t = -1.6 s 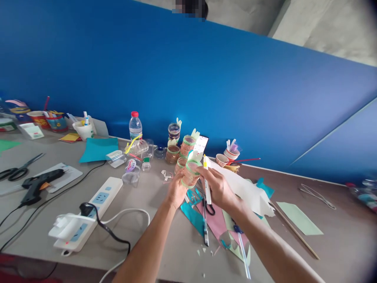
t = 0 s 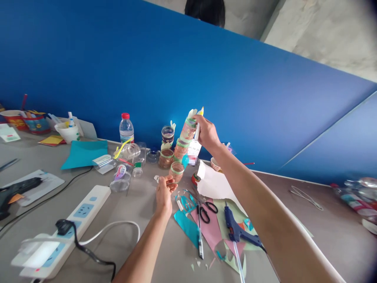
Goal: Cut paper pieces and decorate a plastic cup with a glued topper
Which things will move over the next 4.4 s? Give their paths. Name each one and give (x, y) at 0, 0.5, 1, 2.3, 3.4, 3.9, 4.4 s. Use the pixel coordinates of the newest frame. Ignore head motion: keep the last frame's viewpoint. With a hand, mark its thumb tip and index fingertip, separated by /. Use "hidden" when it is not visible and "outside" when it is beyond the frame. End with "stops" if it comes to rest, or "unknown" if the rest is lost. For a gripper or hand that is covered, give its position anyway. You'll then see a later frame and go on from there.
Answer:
decorated plastic cup with pale green topper: (189, 128) (186, 129) (186, 129) (185, 138) (186, 142) stops
decorated plastic cup with blue topper: (177, 171) (177, 171) (177, 171) (177, 171) (176, 171) (175, 172) (187, 179)
white marker with yellow tip: (199, 126) (193, 127) (193, 125) (191, 135) (182, 183) (181, 177) (219, 188)
right hand: (194, 130)/(190, 119) (190, 130)/(186, 122) (189, 129)/(185, 121) (189, 142)/(183, 133) (182, 186)/(172, 174) (181, 178)/(173, 170) (209, 181)/(202, 175)

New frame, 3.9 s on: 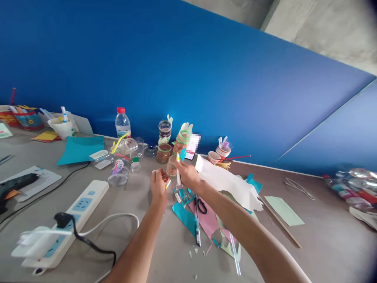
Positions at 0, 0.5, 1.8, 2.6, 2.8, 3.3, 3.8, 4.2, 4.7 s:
decorated plastic cup with blue topper: (173, 166) (185, 171) (179, 171) (152, 170) (149, 171) stops
white marker with yellow tip: (178, 171) (215, 179) (216, 191) (210, 192) (208, 193) (207, 194) (207, 193) (216, 192) (215, 191)
right hand: (178, 172)/(171, 164) (205, 173)/(199, 167) (211, 185)/(209, 177) (208, 188)/(204, 179) (205, 188)/(202, 179) (204, 189)/(200, 180) (204, 190)/(201, 180) (212, 186)/(212, 177) (211, 186)/(210, 177)

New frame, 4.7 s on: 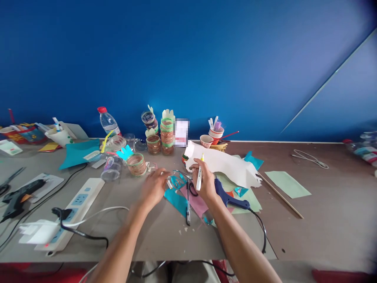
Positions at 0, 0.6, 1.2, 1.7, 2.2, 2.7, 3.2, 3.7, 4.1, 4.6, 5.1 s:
white marker with yellow tip: (200, 175) (205, 173) (199, 174) (198, 174) (189, 175) (188, 177) (177, 164) (175, 170) stops
left hand: (165, 178)/(171, 175) (172, 175)/(176, 174) (173, 175)/(177, 173) (176, 177)/(181, 174) (176, 179)/(182, 177) (176, 180)/(181, 179) (166, 172)/(168, 169) (165, 172)/(163, 170) (154, 168)/(157, 167) (151, 168)/(153, 167) (167, 173)/(170, 171)
right hand: (194, 170)/(193, 161) (202, 166)/(189, 163) (192, 167)/(187, 174) (190, 169)/(185, 174) (191, 168)/(185, 174) (189, 170)/(185, 176) (197, 162)/(193, 163) (194, 174)/(188, 173) (196, 179)/(191, 183) (194, 177)/(189, 176) (193, 179)/(185, 178)

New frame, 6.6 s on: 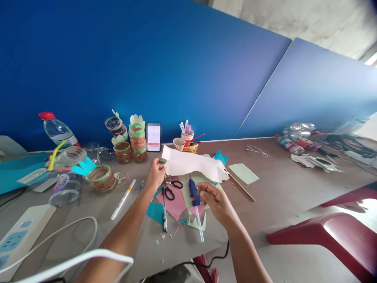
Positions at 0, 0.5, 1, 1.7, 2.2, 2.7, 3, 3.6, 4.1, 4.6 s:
white paper sheet: (193, 164) (188, 173) (194, 170) (190, 178) (183, 182) (170, 173) (168, 173) (169, 173) stops
black-handled scissors: (170, 188) (170, 188) (170, 188) (170, 188) (170, 188) (170, 188) (171, 191) (174, 198) (179, 206) (190, 248)
left hand: (165, 168)/(161, 159) (169, 188)/(165, 176) (161, 193)/(163, 194) (164, 202)/(163, 200) (161, 197)/(162, 192) (152, 187)/(154, 180) (152, 187)/(154, 180) (153, 186)/(155, 179) (154, 190)/(155, 185) (156, 193)/(158, 187)
right hand: (200, 191)/(195, 187) (191, 176)/(189, 176) (186, 184)/(188, 181) (184, 184)/(187, 183) (182, 202)/(179, 202) (176, 193)/(172, 189) (171, 195)/(169, 191) (176, 198)/(176, 193) (181, 209)/(181, 206) (196, 265)/(183, 241)

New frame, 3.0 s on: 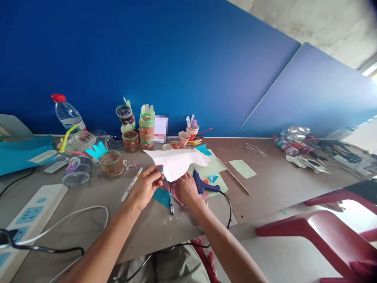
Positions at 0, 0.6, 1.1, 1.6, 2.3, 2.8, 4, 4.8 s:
black-handled scissors: (176, 182) (179, 186) (185, 193) (200, 224) (184, 222) (176, 215) (177, 207) (173, 197)
left hand: (164, 172)/(164, 166) (165, 171)/(165, 166) (165, 175)/(165, 171) (167, 178)/(168, 173) (166, 182)/(166, 179) (162, 181)/(165, 179) (162, 178)/(162, 184) (160, 179)/(162, 186)
right hand: (177, 182)/(174, 179) (181, 186)/(180, 182) (187, 195)/(186, 193) (207, 236)/(192, 220) (193, 230)/(178, 221) (177, 218)/(169, 215) (177, 206)/(171, 210) (174, 195)/(166, 196)

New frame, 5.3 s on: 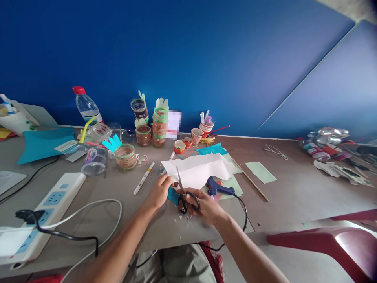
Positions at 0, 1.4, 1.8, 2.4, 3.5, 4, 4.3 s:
white paper sheet: (196, 169) (193, 162) (190, 161) (186, 159) (202, 169) (202, 171) (197, 171)
black-handled scissors: (184, 195) (176, 192) (181, 191) (181, 189) (201, 229) (198, 225) (197, 227)
left hand: (173, 177)/(173, 185) (173, 176)/(174, 177) unknown
right hand: (186, 194)/(175, 193) (171, 192)/(169, 187) (184, 189)/(175, 191) (180, 188)/(173, 187) (205, 229)/(192, 225) (199, 223)/(187, 219) (198, 225)/(186, 221)

